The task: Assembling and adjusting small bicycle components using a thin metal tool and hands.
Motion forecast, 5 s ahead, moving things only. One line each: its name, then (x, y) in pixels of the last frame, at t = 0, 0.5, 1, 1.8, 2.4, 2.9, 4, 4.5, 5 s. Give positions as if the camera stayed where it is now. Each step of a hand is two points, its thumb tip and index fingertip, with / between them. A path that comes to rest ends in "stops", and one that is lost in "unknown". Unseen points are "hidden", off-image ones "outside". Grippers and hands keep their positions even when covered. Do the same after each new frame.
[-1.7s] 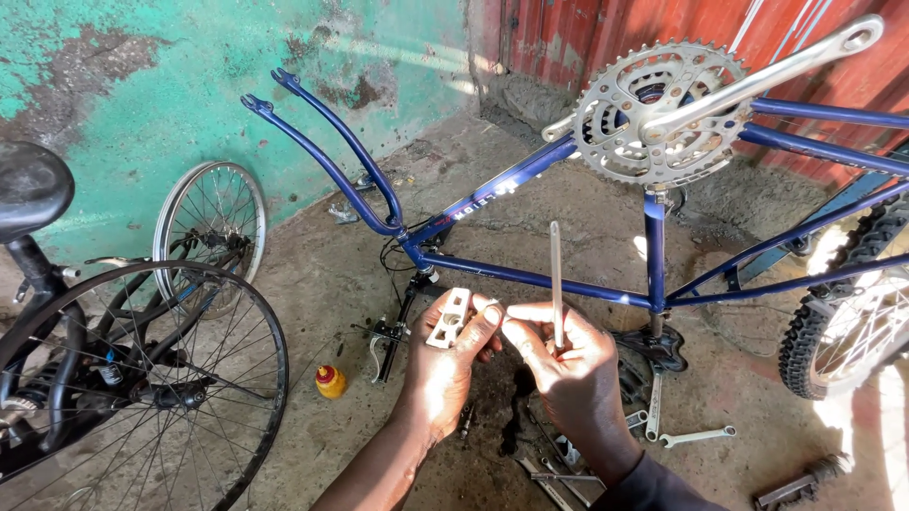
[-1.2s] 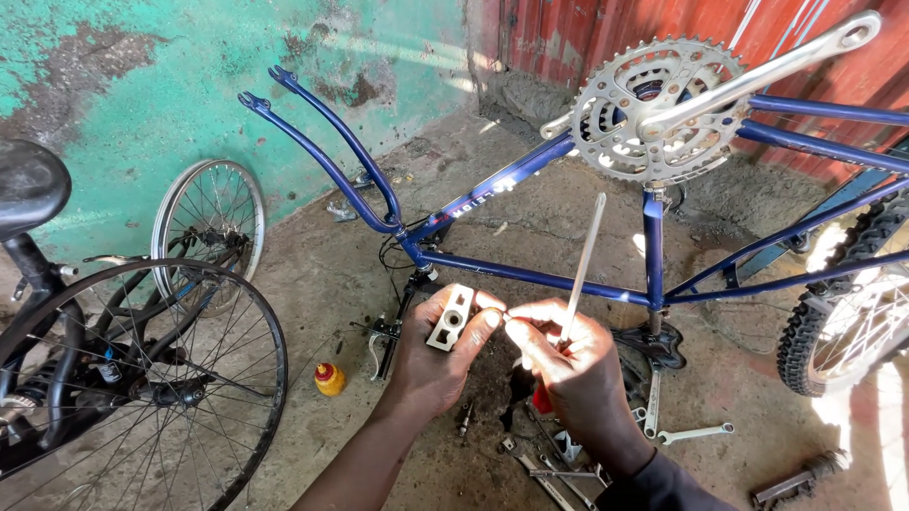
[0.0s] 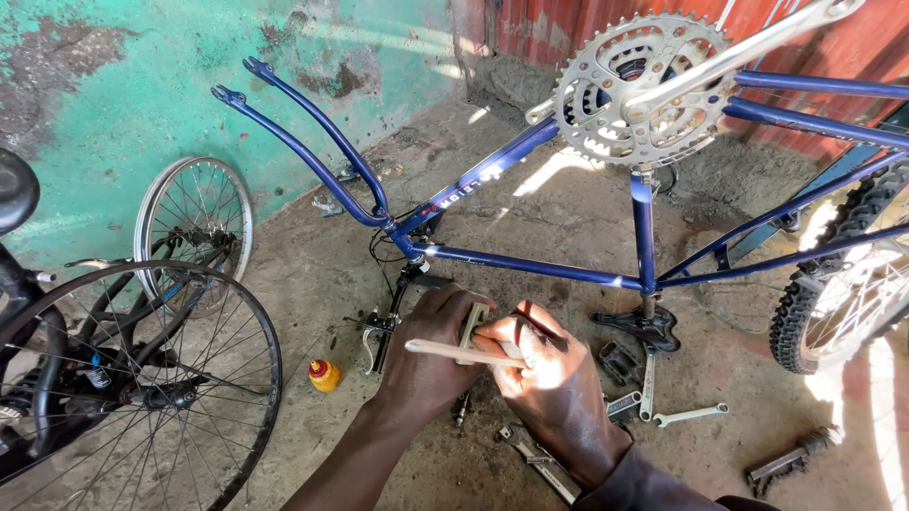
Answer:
silver bicycle pedal: (470, 329) (467, 330) (470, 331) (434, 313) (446, 317) (440, 323) (445, 327) (446, 326) (423, 319)
red-handled screwdriver: (497, 361) (491, 380) (485, 370) (569, 308) (555, 299) (528, 324) (566, 310) (547, 346) (561, 324)
small grey sandpaper scrap: (508, 348) (504, 346) (500, 332) (493, 311) (492, 315) (483, 315) (488, 318) (477, 330) (487, 317)
left hand: (483, 351)/(485, 308) (494, 363)/(488, 304) (494, 351)/(490, 307) (458, 340)/(445, 298) (481, 323)/(474, 312) (481, 328)/(474, 315) (470, 323)/(463, 320) (491, 341)/(463, 308) (467, 321)/(473, 301)
right hand: (492, 359)/(487, 341) (487, 355)/(488, 334) (486, 353)/(480, 340) (522, 325)/(515, 322) (504, 338)/(505, 308) (496, 337)/(492, 326) (501, 332)/(494, 330) (494, 337)/(497, 341) (504, 328)/(502, 328)

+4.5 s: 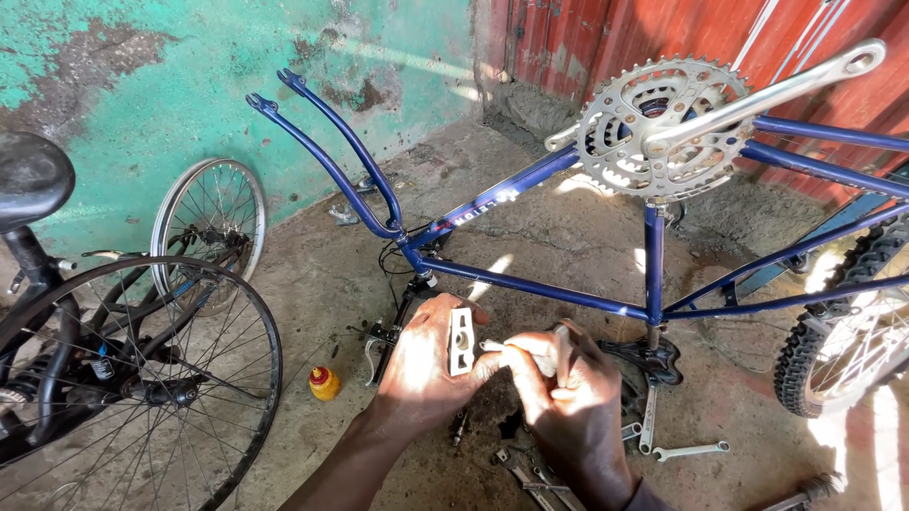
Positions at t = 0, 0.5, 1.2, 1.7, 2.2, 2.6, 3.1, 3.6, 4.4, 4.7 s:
silver bicycle pedal: (462, 341) (442, 332) (462, 348) (476, 351) (481, 353) (473, 349) (480, 356) (476, 353) (479, 359) (483, 357)
red-handled screwdriver: (564, 366) (577, 345) (571, 346) (533, 379) (517, 384) (485, 417) (470, 430) (462, 429) (468, 432) (502, 399)
small grey sandpaper scrap: (494, 346) (504, 334) (542, 357) (491, 356) hidden hidden hidden hidden hidden hidden
left hand: (505, 358)/(479, 324) (485, 337)/(491, 318) (491, 346)/(485, 337) (484, 364)/(488, 332) (484, 376)/(488, 336) (496, 364)/(488, 325) (498, 367)/(497, 331) (510, 352)/(493, 328) (513, 353)/(499, 326) (515, 385)/(502, 330)
right hand: (511, 354)/(514, 358) (521, 346)/(519, 346) (510, 355)/(506, 350) (504, 370)/(502, 351) (501, 378)/(490, 361) (499, 378)/(486, 357) (498, 380)/(496, 371) (498, 382)/(498, 369) (496, 382)/(492, 372) (497, 378)/(506, 368)

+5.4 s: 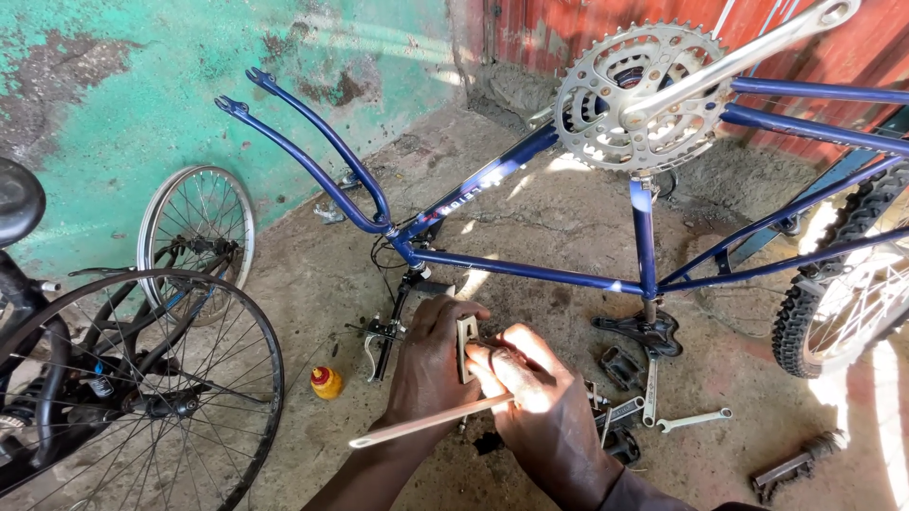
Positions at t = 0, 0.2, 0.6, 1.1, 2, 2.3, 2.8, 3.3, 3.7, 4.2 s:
silver bicycle pedal: (467, 348) (465, 346) (466, 344) (464, 337) (451, 330) (452, 333) (444, 338) (437, 334) (438, 332) (444, 337)
red-handled screwdriver: (466, 410) (475, 411) (494, 388) (469, 413) (500, 370) (516, 340) (559, 319) (532, 312) (524, 326) (545, 320)
small grey sandpaper scrap: hidden hidden hidden hidden hidden (476, 343) (491, 330) (479, 316) (483, 317) (490, 326)
left hand: (469, 370)/(481, 319) (480, 366)/(479, 315) (499, 373)/(483, 320) (473, 394)/(475, 315) (466, 352)/(478, 329) (461, 362)/(474, 325) (487, 339)/(487, 335) (476, 332)/(480, 332) (476, 332)/(479, 336) (487, 343)/(483, 341)
right hand: (483, 369)/(480, 356) (481, 362)/(477, 352) (479, 368)/(476, 347) (475, 374)/(476, 357) (487, 375)/(475, 353) (486, 366)/(481, 365) (492, 344)/(500, 345) (499, 349)/(500, 341) (498, 352)/(507, 357) (502, 347)/(504, 329)

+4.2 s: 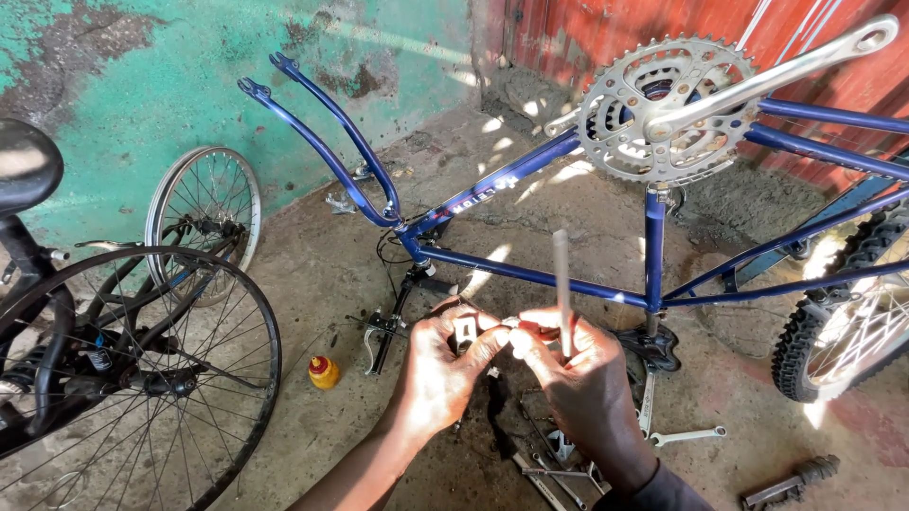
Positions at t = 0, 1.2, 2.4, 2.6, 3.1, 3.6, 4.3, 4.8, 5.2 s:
silver bicycle pedal: (464, 331) (472, 336) (471, 336) (473, 336) (471, 333) (396, 288) (397, 289) (399, 287) (420, 297)
red-handled screwdriver: (565, 321) (554, 310) (556, 305) (552, 309) (539, 311) (482, 321) (478, 321) (479, 324) (480, 328)
small grey sandpaper scrap: (510, 324) (511, 349) (511, 342) (508, 344) (502, 335) (420, 263) (425, 263) (445, 291) (441, 277)
left hand: (507, 340)/(503, 338) (503, 342)/(501, 356) (505, 351)/(505, 347) (508, 348)/(502, 348) (504, 350)/(498, 353) (424, 282)/(422, 278) (426, 283)/(427, 283) (432, 290)/(425, 272) (450, 298)/(450, 285)
right hand: (521, 345)/(523, 327) (530, 346)/(521, 336) (521, 344)/(516, 344) (518, 348)/(517, 351) (519, 344)/(519, 346) (513, 350)/(504, 362) (508, 355)/(496, 362) (505, 354)/(496, 352) (501, 357)/(487, 361)

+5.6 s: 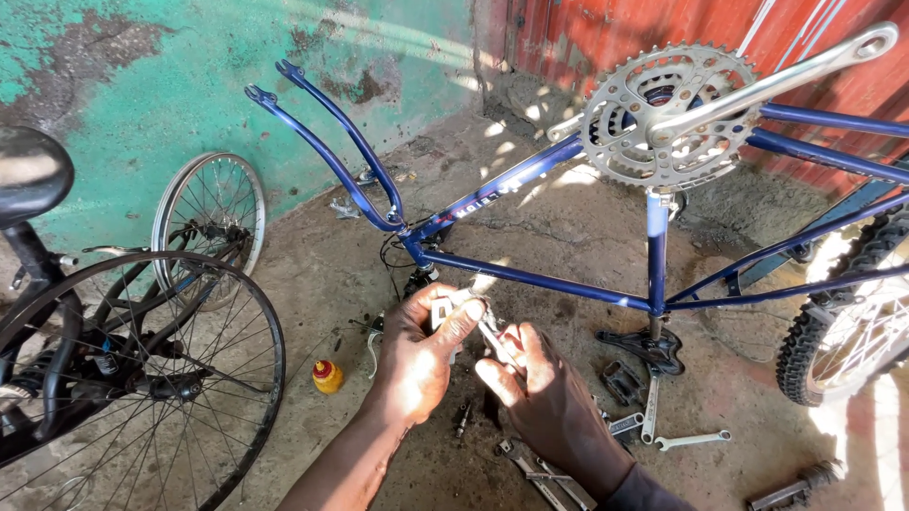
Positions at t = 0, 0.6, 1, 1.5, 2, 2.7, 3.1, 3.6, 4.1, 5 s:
silver bicycle pedal: (440, 314) (431, 313) (400, 301) (425, 310) (432, 313) (445, 320) (445, 322) (457, 333) (449, 330) (448, 328)
red-handled screwdriver: (500, 348) (487, 340) (477, 332) (486, 332) (490, 333) (496, 334) (497, 332) stops
small grey sandpaper scrap: (477, 307) (455, 289) (424, 274) (448, 288) (455, 291) (469, 298) (473, 294) stops
left hand: (475, 315)/(471, 310) (466, 309)/(464, 294) (429, 291)/(430, 287) (457, 304)/(460, 300) (464, 310)/(459, 306) (478, 316)/(474, 309) (477, 315)/(475, 312) (486, 324)/(488, 325) (481, 321)/(483, 321) (480, 318)/(480, 317)
right hand: (490, 367)/(506, 354) (490, 368)/(488, 359) (495, 365)/(479, 362) (496, 366)/(482, 353) (499, 362)/(483, 349) (501, 356)/(493, 349) (501, 355)/(496, 346) (509, 353)/(507, 340) stops

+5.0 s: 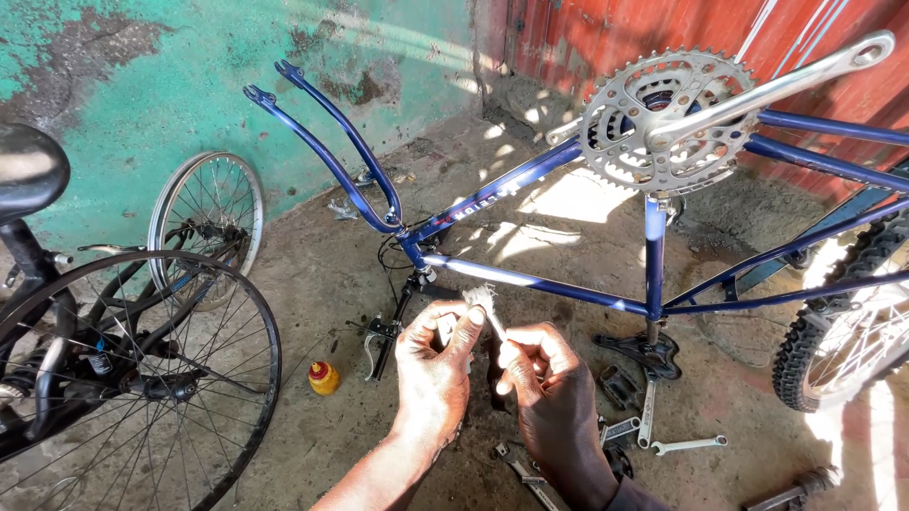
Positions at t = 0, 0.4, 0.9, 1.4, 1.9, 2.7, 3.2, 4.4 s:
red-handled screwdriver: (500, 331) (504, 329) (496, 328) (496, 329) (506, 355) (500, 357) (512, 374) (514, 376)
small grey sandpaper scrap: (479, 298) (483, 305) (468, 293) (464, 295) (485, 329) (487, 336) (493, 340) (486, 335)
left hand: (478, 320)/(478, 320) (485, 329)/(484, 329) (471, 314)/(473, 315) (429, 296)/(454, 319) (468, 310)/(465, 313) (487, 335)/(491, 324) (486, 336)/(492, 321) (480, 330)/(484, 320)
right hand: (506, 358)/(502, 348) (509, 355)/(505, 344) (507, 356)/(505, 346) (507, 358)/(505, 352) (505, 363)/(503, 361) (510, 360)/(506, 336) (515, 350)/(515, 328) (486, 373)/(497, 363)

